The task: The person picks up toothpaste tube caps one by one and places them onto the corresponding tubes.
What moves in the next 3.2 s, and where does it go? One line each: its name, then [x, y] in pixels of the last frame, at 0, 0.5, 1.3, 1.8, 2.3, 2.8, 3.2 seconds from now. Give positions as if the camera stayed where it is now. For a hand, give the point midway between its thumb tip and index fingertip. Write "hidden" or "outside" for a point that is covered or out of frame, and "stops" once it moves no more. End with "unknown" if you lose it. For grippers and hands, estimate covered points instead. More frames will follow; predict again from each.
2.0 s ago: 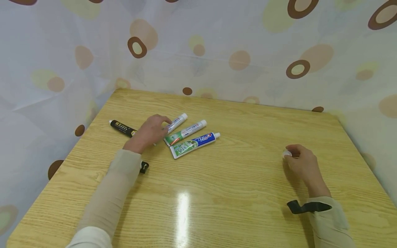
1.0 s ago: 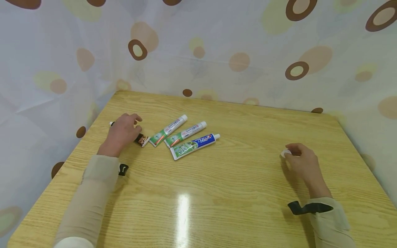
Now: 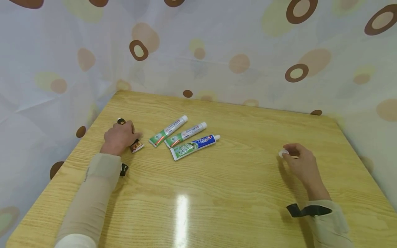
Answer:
black toothpaste tube: [129, 134] [132, 131] [135, 121] [143, 117] [153, 117] [160, 120] [165, 123]
left hand: [144, 134] [141, 126] [142, 120] [151, 117] [160, 118] [166, 122] [171, 124]

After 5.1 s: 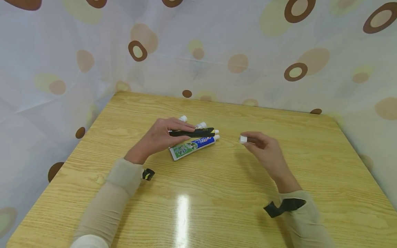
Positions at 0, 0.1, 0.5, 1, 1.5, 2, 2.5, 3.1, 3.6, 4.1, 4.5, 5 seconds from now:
black toothpaste tube: [192, 133] [193, 134] [200, 137] [203, 141] [204, 143] stops
white toothpaste cap: [243, 139] [240, 140] [234, 139] [232, 141] [231, 142] [232, 145] stops
left hand: [196, 135] [198, 136] [203, 140] [206, 143] [206, 146] stops
right hand: [246, 138] [244, 138] [238, 138] [235, 140] stops

